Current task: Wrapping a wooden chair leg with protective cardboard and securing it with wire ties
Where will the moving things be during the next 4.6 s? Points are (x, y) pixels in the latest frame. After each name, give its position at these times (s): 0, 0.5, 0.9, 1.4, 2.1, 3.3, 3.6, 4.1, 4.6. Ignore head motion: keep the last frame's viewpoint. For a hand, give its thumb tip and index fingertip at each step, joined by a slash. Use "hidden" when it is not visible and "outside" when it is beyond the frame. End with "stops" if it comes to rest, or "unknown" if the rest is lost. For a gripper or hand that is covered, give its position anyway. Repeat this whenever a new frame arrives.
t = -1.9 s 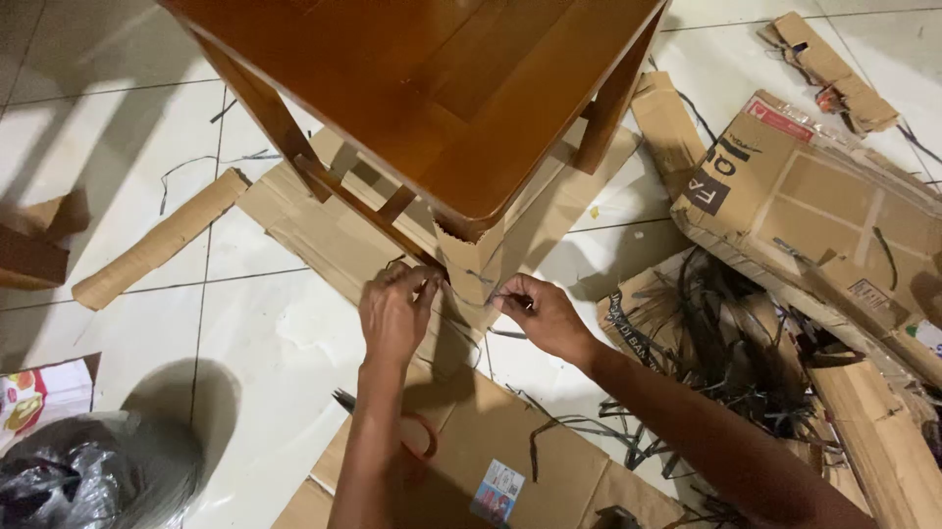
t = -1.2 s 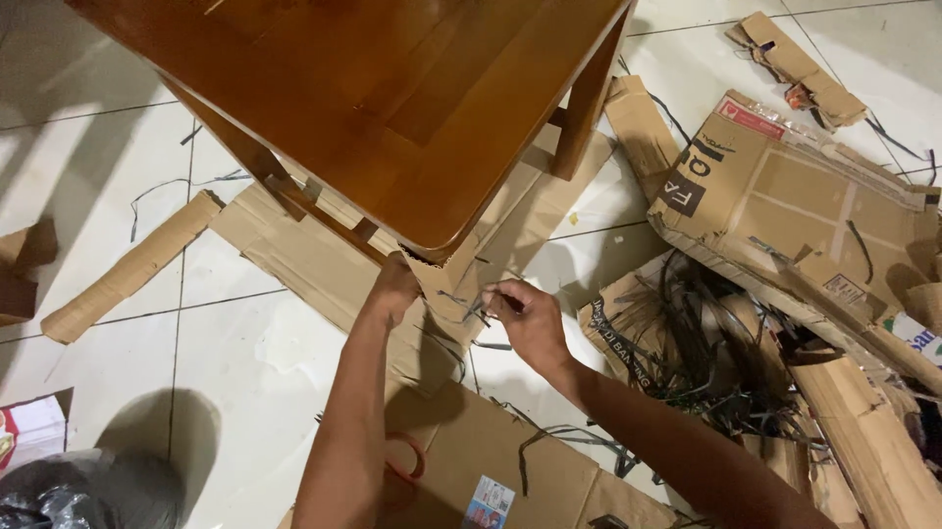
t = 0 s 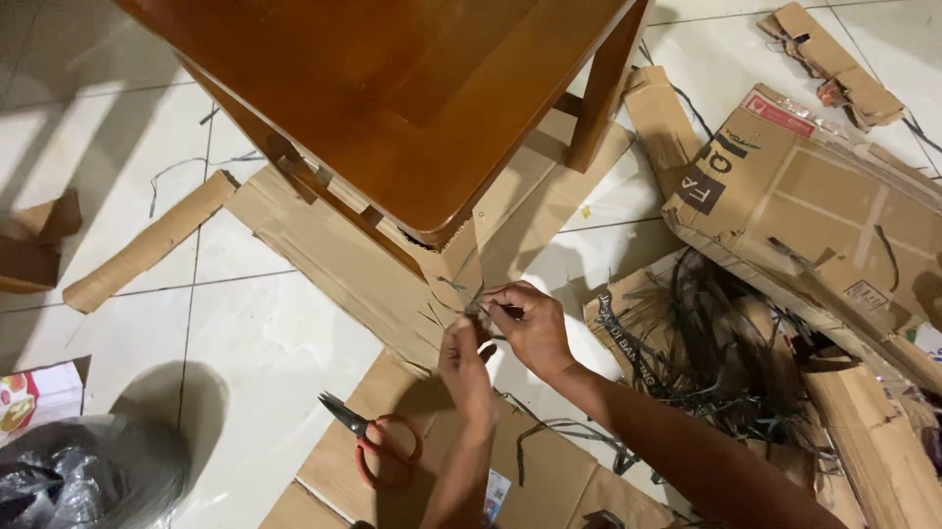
black plastic tie strip: (477, 307) (492, 316) (485, 323) (482, 341) (469, 337) (464, 330) (465, 331) (456, 329) (456, 334)
left hand: (460, 317)/(475, 322) (470, 324)/(474, 330) (457, 330)/(463, 338) (462, 324)/(467, 335) (460, 327)/(468, 344) (474, 342)/(476, 344) (472, 343)/(467, 338) (462, 336)/(473, 340) (446, 348)/(453, 347)
right hand: (492, 306)/(485, 302) (522, 303)/(509, 296) (520, 313)/(510, 308) (507, 348)/(498, 345) (482, 357)/(473, 353) (467, 328)/(469, 321) (470, 335)/(467, 334) (465, 342)/(456, 339) (475, 344)/(470, 347)

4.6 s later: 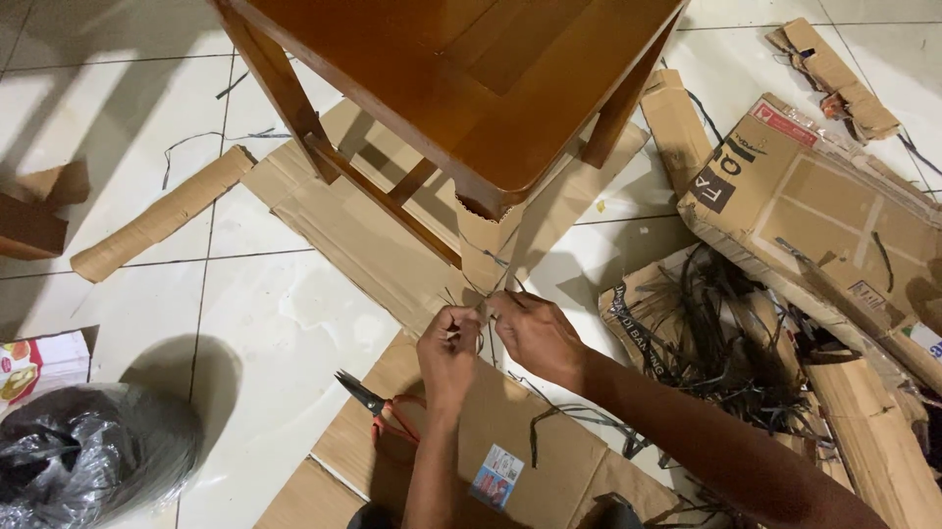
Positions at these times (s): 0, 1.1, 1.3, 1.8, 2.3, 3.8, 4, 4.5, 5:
left hand: (471, 319)/(479, 319) (455, 298)/(470, 301) (458, 299)/(473, 304) (497, 309)/(486, 297) (480, 306)/(486, 309) (470, 314)/(473, 321) (455, 293)/(459, 302) (448, 273)/(448, 281) (459, 279)/(458, 289)
right hand: (501, 316)/(497, 318) (503, 306)/(497, 302) (500, 306)/(496, 300) (504, 306)/(496, 301) (502, 304)/(494, 296) (524, 305)/(505, 287) (513, 308)/(508, 300) (511, 313)/(505, 309) (514, 292)/(511, 294)

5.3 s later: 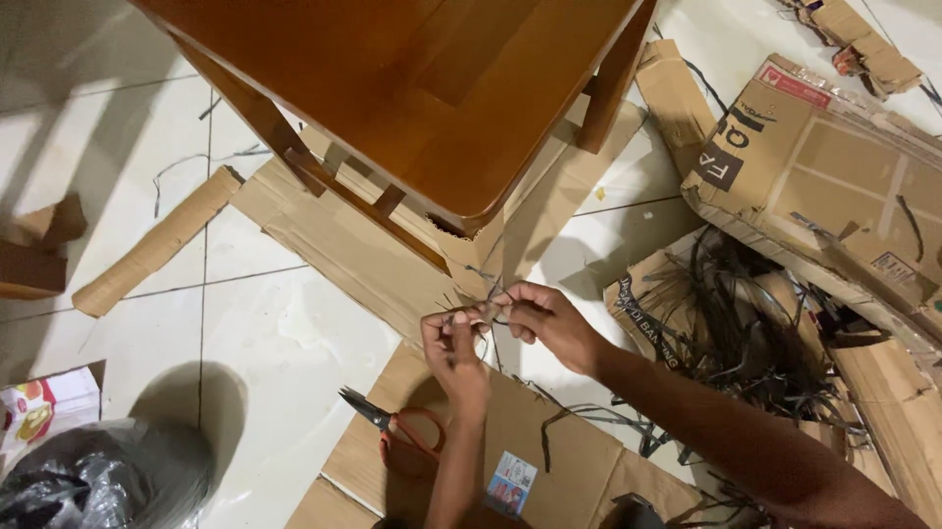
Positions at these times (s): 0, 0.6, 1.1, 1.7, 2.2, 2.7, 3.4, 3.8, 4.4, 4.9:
left hand: (456, 312)/(456, 318) (473, 310)/(468, 315) (479, 308)/(481, 311) (478, 300)/(482, 313) (476, 297)/(488, 306) (479, 303)/(485, 314) (480, 315)/(484, 305) (479, 310)/(483, 307) (461, 304)/(466, 304) (467, 301)/(471, 304)
right hand: (510, 310)/(500, 308) (492, 310)/(479, 307) (490, 307)/(480, 306) (500, 307)/(487, 305) (499, 306)/(493, 303) (498, 309)/(487, 309) (494, 312)/(489, 306) (495, 311)/(491, 307) (502, 307)/(503, 302) (496, 315)/(500, 318)

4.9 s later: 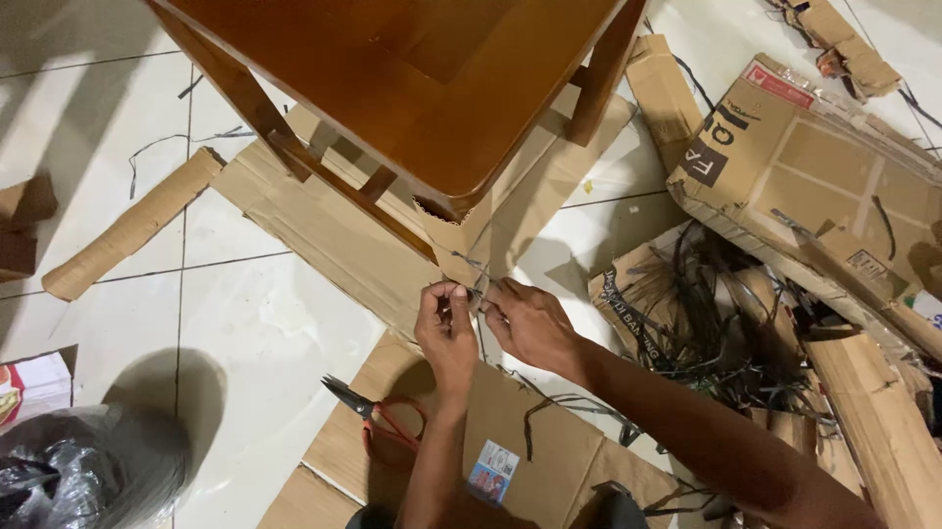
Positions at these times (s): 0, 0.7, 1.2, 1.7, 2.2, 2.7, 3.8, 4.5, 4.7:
left hand: (458, 289)/(462, 292) (458, 302)/(455, 292) (501, 298)/(444, 272) (489, 296)/(467, 285) (498, 298)/(451, 268) (545, 360)/(543, 341) (604, 387)/(612, 370) (652, 445)/(657, 415) (684, 479)/(695, 459)
right hand: (487, 304)/(491, 307) (517, 349)/(517, 348) (542, 397)/(547, 391) (542, 404)/(551, 399) (591, 384)/(600, 385) (619, 354)/(630, 361) (642, 334)/(634, 335) (698, 348)/(695, 345) (704, 374)/(686, 358)

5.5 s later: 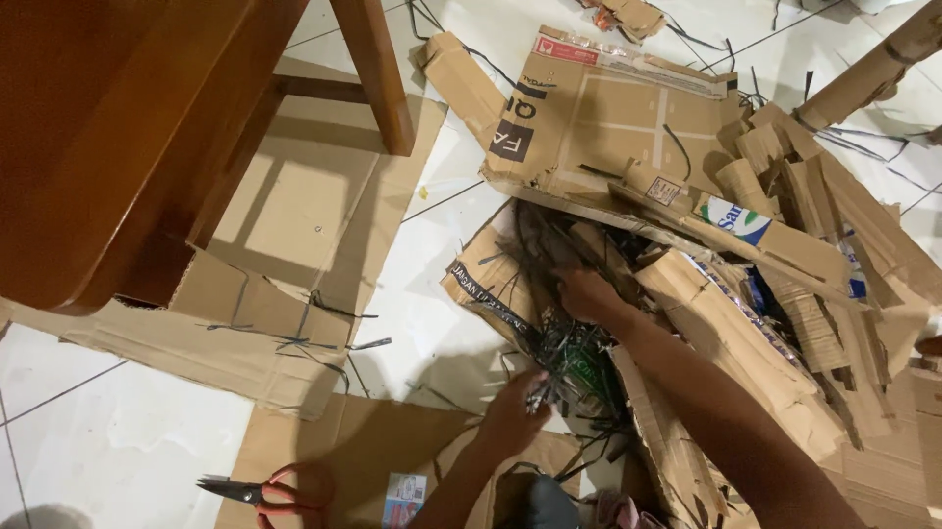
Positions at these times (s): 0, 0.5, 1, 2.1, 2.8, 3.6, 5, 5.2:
black plastic tie strip: hidden (538, 282) (451, 283) (397, 260) (357, 303) (300, 317) (336, 361) (340, 367)
left hand: (547, 410)/(543, 373) (547, 400)/(550, 382) (448, 304)/(444, 284) (298, 337)/(303, 328) (333, 308)/(294, 298) (300, 317)/(308, 313) (334, 347)/(337, 353) (343, 348)/(343, 352)
right hand: (564, 287)/(555, 275) (547, 287)/(552, 296) (456, 281)/(462, 285) (404, 268)/(405, 269) (348, 276)/(345, 270) (358, 277)/(349, 268) (351, 385)/(342, 390) (345, 382)/(345, 385)

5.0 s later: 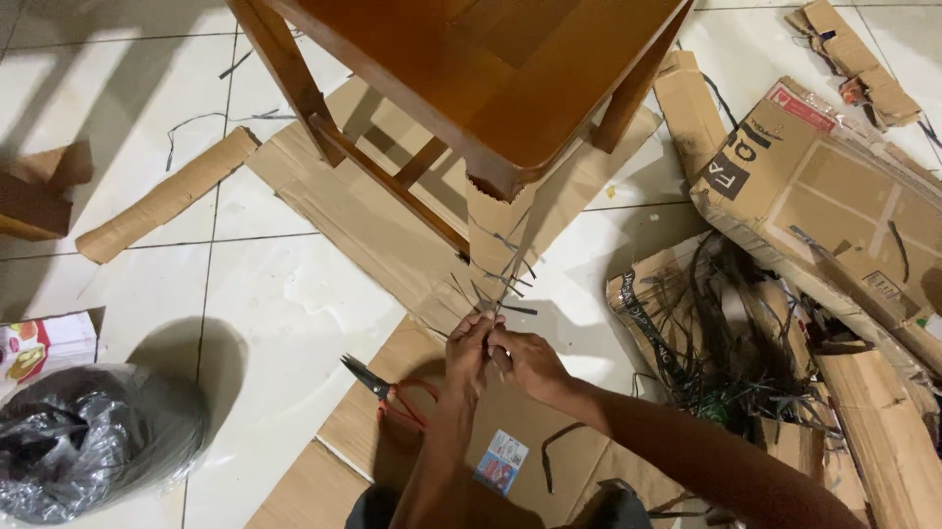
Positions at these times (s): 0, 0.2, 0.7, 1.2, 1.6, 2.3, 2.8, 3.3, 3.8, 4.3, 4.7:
black plastic tie strip: (490, 325) (493, 332) (485, 312) (488, 315) (500, 319) (493, 312) (492, 310) (492, 309) (494, 310) (494, 292) (498, 293)
left hand: (488, 312)/(487, 318) (494, 316)/(491, 319) (500, 324)/(494, 318) (491, 328)/(485, 329) (490, 315)/(494, 324) (483, 309)/(484, 314) (467, 302)/(479, 306) (497, 317)/(480, 299) (477, 309)/(478, 323) (459, 290)/(462, 296) (458, 298)/(462, 301)
right hand: (501, 352)/(494, 353) (502, 347)/(500, 350) (486, 311)/(485, 303) (495, 316)/(492, 311) (515, 325)/(510, 323) (506, 320)/(499, 314) (506, 311)/(503, 308) (502, 314)/(496, 312) (511, 312)/(508, 310) (521, 295)/(516, 286) (511, 296)/(508, 291)

